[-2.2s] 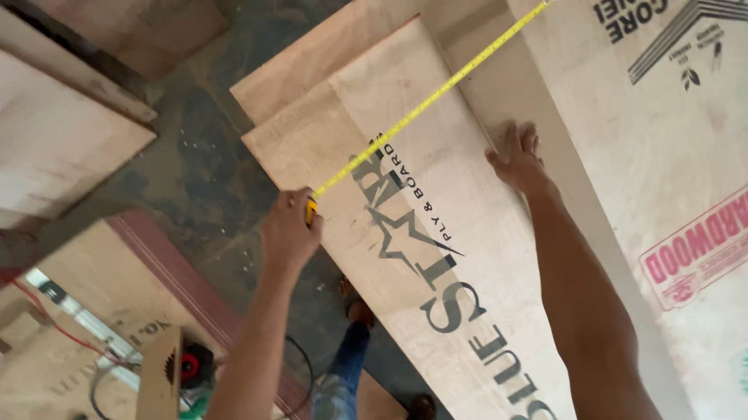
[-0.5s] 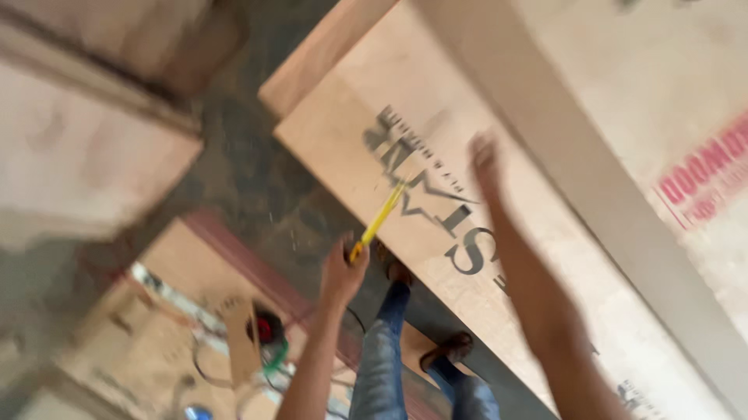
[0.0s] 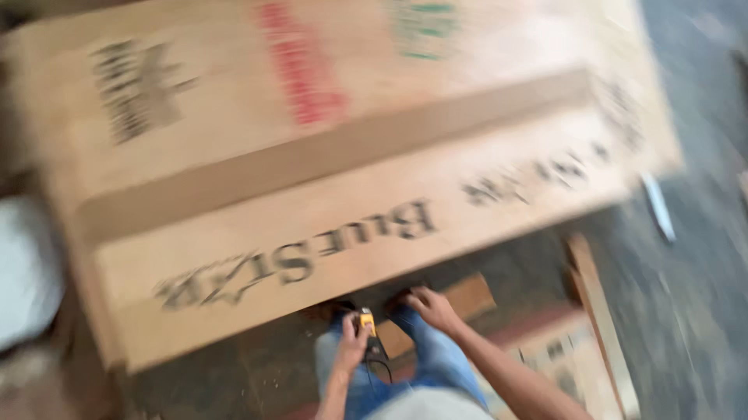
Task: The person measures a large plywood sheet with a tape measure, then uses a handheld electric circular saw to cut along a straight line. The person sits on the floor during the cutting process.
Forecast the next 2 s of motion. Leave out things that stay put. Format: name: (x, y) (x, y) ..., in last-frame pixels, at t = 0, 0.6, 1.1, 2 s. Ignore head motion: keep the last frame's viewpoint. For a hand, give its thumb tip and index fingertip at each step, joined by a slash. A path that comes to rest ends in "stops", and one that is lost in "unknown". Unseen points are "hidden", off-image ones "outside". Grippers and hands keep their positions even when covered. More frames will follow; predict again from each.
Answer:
yellow and black tape measure: (366, 322) (580, 302) (747, 261) outside
left hand: (370, 320)/(361, 311) (599, 274)/(581, 296) outside/(734, 263) outside
right hand: (409, 298)/(409, 291) (576, 315)/(580, 308) (747, 274)/(747, 271) outside

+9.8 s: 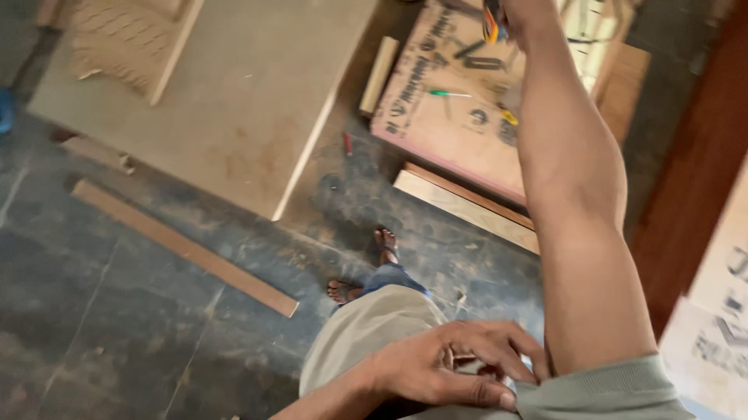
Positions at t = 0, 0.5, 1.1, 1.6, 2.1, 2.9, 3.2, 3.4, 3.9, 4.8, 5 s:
yellow and black tape measure: (493, 21) (393, 172) (365, 159) (364, 145) (364, 145) (364, 145) (364, 145) (364, 145) (364, 145) (364, 145) hidden
left hand: (507, 408)/(524, 398) (336, 212)/(341, 209) (343, 266)/(338, 265) (323, 255)/(321, 251) (335, 300)/(358, 293) outside outside (543, 414)/(522, 401) (626, 324)/(606, 325) outside outside
right hand: (531, 9)/(533, 17) (401, 167)/(411, 166) (372, 166)/(374, 169) (371, 224)/(374, 224) (342, 332)/(347, 308) outside outside outside (739, 381)/(738, 393) outside outside

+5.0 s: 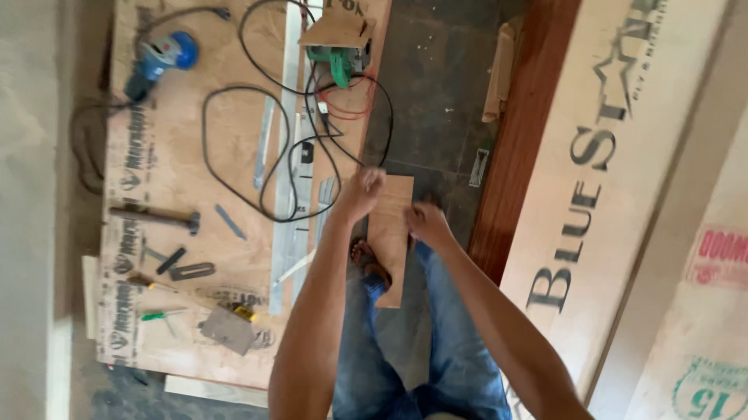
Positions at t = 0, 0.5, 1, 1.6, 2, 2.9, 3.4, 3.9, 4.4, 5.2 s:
green corded circular saw: (339, 49) (339, 36) (397, 108) outside outside outside outside outside outside outside
left hand: (384, 177)/(382, 175) (348, 61)/(336, 54) (378, 138)/(380, 128) (406, 389)/(403, 372) (504, 413)/(486, 395) outside outside outside outside outside
right hand: (407, 211)/(410, 225) (390, 87)/(388, 91) (431, 130)/(395, 138) outside outside outside outside outside outside outside

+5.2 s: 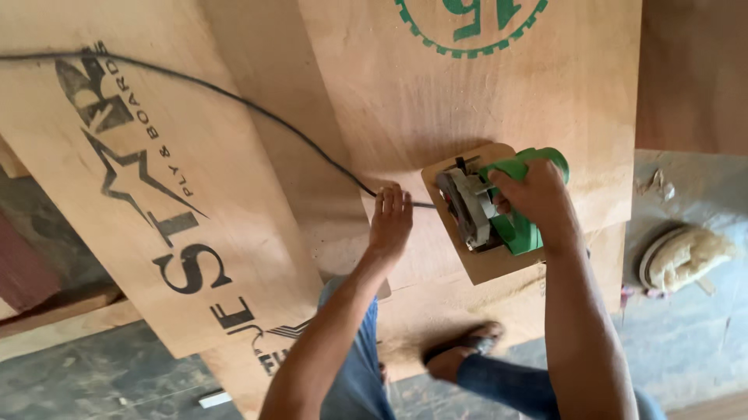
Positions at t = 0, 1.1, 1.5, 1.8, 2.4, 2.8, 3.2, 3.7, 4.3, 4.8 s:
green corded circular saw: (497, 207) (464, 355) (452, 340) (449, 337) (446, 333) (442, 329) (443, 329) (443, 321) (442, 318) (440, 309)
left hand: (402, 217)/(411, 189) (401, 352)/(394, 349) (400, 329)/(396, 325) outside (387, 304)/(379, 296) (377, 261)/(357, 207) (378, 266)/(349, 206) stops
right hand: (495, 172)/(501, 181) (466, 370)/(466, 362) (451, 357)/(456, 348) (448, 353)/(454, 349) (445, 355)/(449, 352) (441, 353)/(445, 353) (441, 353)/(446, 354) (440, 347)/(445, 348) (438, 342)/(442, 343) (439, 332)/(442, 334)

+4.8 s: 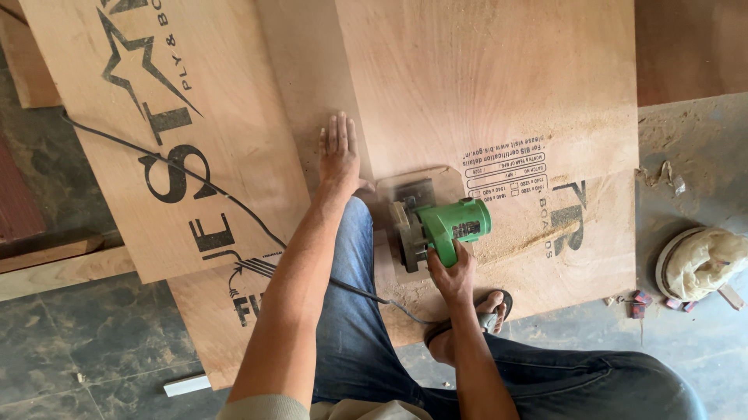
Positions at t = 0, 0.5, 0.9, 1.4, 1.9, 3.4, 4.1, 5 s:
green corded circular saw: (435, 224) (432, 209) (431, 194) (426, 172) (421, 148) (415, 105) (411, 88) (397, 21)
left hand: (372, 192)/(347, 119) (373, 191)/(347, 119) (351, 157)/(349, 116) (344, 165)/(350, 116) (363, 181)/(348, 117) (343, 124)/(338, 93) (329, 50)/(320, 16) (328, 49)/(321, 16)
right hand: (432, 249)/(436, 254) (425, 234)/(433, 236) (427, 217)/(432, 223) (423, 191)/(428, 197) (417, 164)/(422, 172) (405, 123)/(413, 130) (405, 105)/(410, 115) (391, 26)/(392, 38)

